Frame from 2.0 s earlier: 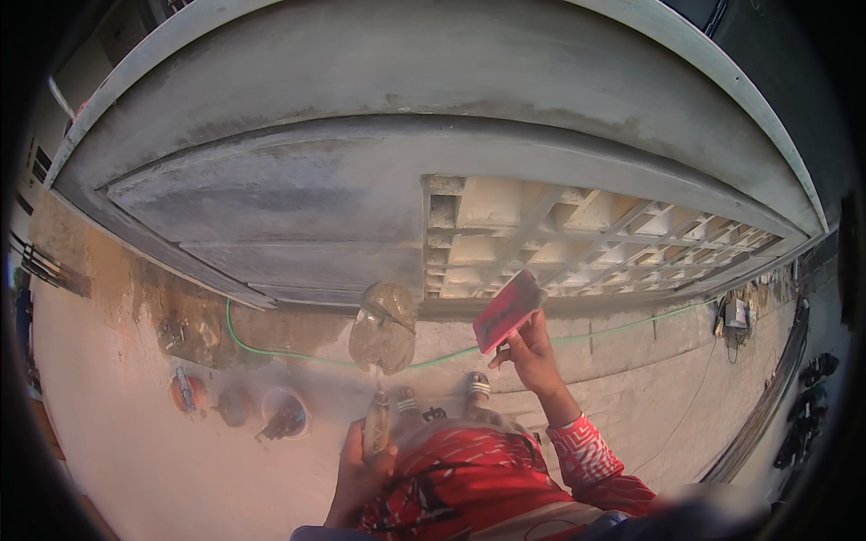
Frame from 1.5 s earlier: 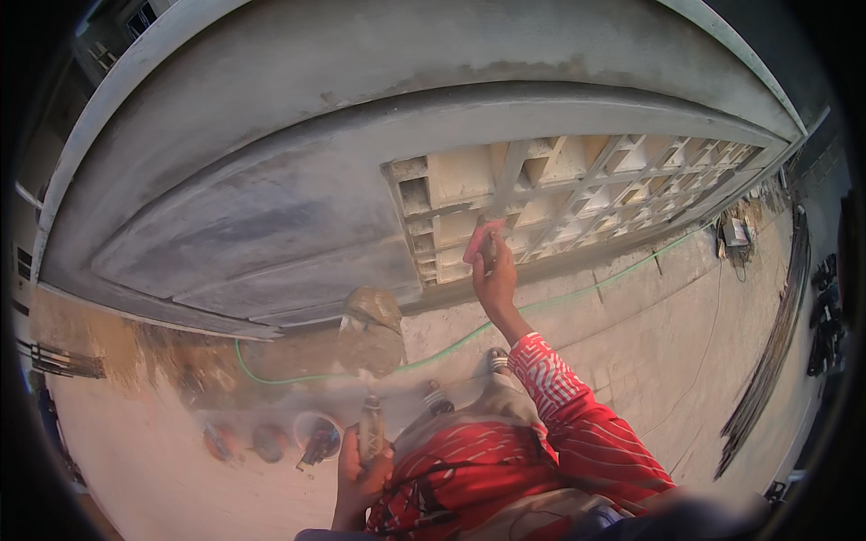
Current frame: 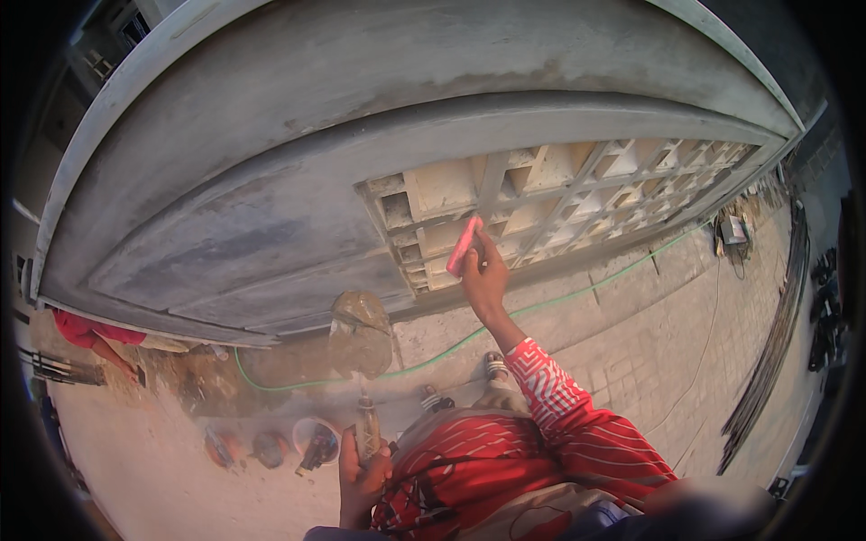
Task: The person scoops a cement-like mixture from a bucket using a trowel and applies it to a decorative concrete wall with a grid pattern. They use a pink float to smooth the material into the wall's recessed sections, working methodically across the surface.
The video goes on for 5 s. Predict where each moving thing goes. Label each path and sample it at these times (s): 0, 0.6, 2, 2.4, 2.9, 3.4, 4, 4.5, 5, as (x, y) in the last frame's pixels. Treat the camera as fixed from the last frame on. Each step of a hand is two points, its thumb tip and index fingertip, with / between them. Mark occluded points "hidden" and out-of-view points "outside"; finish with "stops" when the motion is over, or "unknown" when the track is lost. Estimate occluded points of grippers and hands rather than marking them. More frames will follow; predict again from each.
pink plastering float: (464, 246) (455, 254) (474, 244) (479, 242) (470, 238) (463, 307) (477, 351) stops
wooden-handled trowel: (363, 369) (360, 372) (366, 378) (372, 375) (373, 375) (373, 373) (389, 369) (388, 376) (399, 381)
left hand: (386, 450)/(374, 432) (388, 451)/(375, 434) (396, 457)/(382, 439) (399, 454)/(385, 436) (400, 454)/(386, 435) (401, 450)/(389, 432) (419, 452)/(408, 430) (419, 458)/(408, 436) (425, 464)/(415, 445)
right hand: (472, 251)/(480, 231) (462, 265)/(469, 239) (470, 262)/(477, 240) (475, 261)/(480, 238) (469, 259)/(473, 236) (479, 310)/(469, 287) (493, 341)/(464, 340) (485, 334)/(458, 337) (483, 339)/(460, 341)

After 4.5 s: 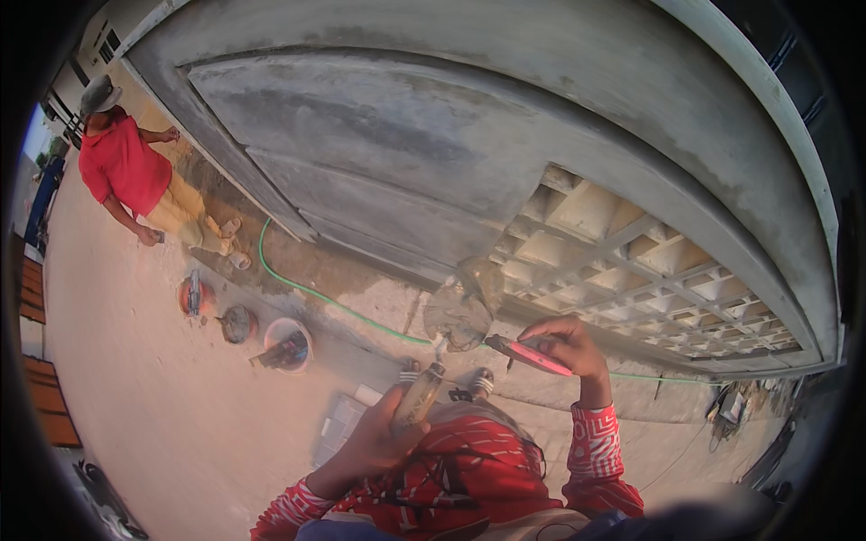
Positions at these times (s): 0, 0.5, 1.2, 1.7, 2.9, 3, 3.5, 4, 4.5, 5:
pink plastering float: (530, 356) (530, 360) (546, 357) (517, 359) (522, 364) (526, 369) (521, 372) (522, 355) (516, 344) (550, 324)
wooden-handled trowel: (447, 337) (452, 347) (452, 335) (462, 327) (462, 319) (460, 319) (462, 316) (457, 317) (453, 320) (427, 317)
left hand: (428, 427)/(424, 400) (428, 435)/(423, 412) (425, 427)/(426, 399) (437, 417)/(436, 392) (438, 413)/(435, 386) (436, 411)/(434, 384) (435, 409)/(433, 381) (433, 416)/(427, 384) (433, 418)/(425, 386) (414, 409)/(408, 383)
right hand: (544, 351)/(523, 340) (541, 355)/(521, 344) (562, 349)/(546, 329) (531, 364)/(528, 338) (536, 363)/(520, 350) (541, 367)/(522, 355) (540, 366)/(513, 372) (541, 348)/(515, 353) (536, 333)/(516, 327) (553, 337)/(569, 317)

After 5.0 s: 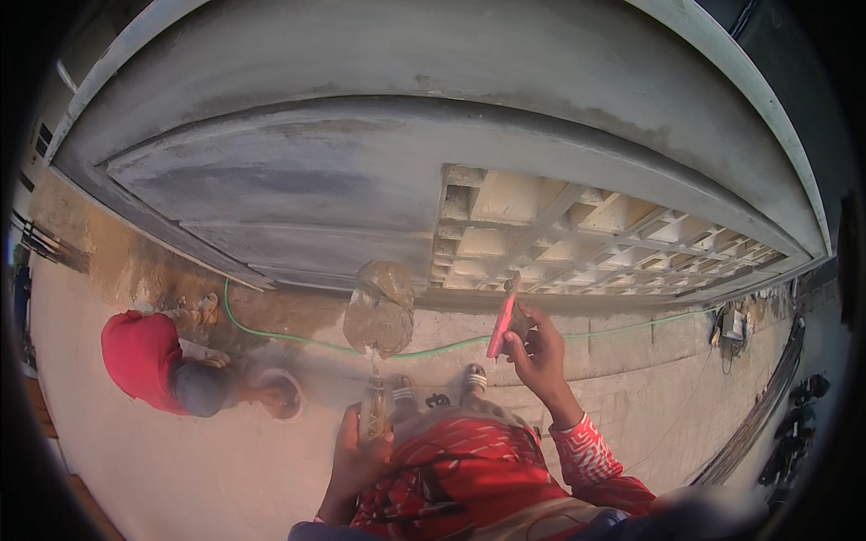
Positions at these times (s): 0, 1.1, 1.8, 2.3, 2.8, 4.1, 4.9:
pink plastering float: (503, 319) (507, 267) (496, 253) (500, 261) (463, 260) (478, 237) (493, 240)
wooden-handled trowel: (377, 345) (353, 359) (348, 356) (352, 357) (347, 361) (340, 372) (341, 382)
left hand: (391, 435)/(378, 412) (365, 443)/(357, 424) (360, 440)/(350, 420) (362, 442)/(352, 420) (359, 443)/(349, 426) (362, 450)/(351, 432) (373, 453)/(360, 444)
right hand: (509, 332)/(521, 307) (510, 275)/(521, 264) (507, 253)/(508, 245) (509, 260)/(514, 252) (475, 261)/(483, 254) (479, 263)/(464, 241) (495, 259)/(479, 240)

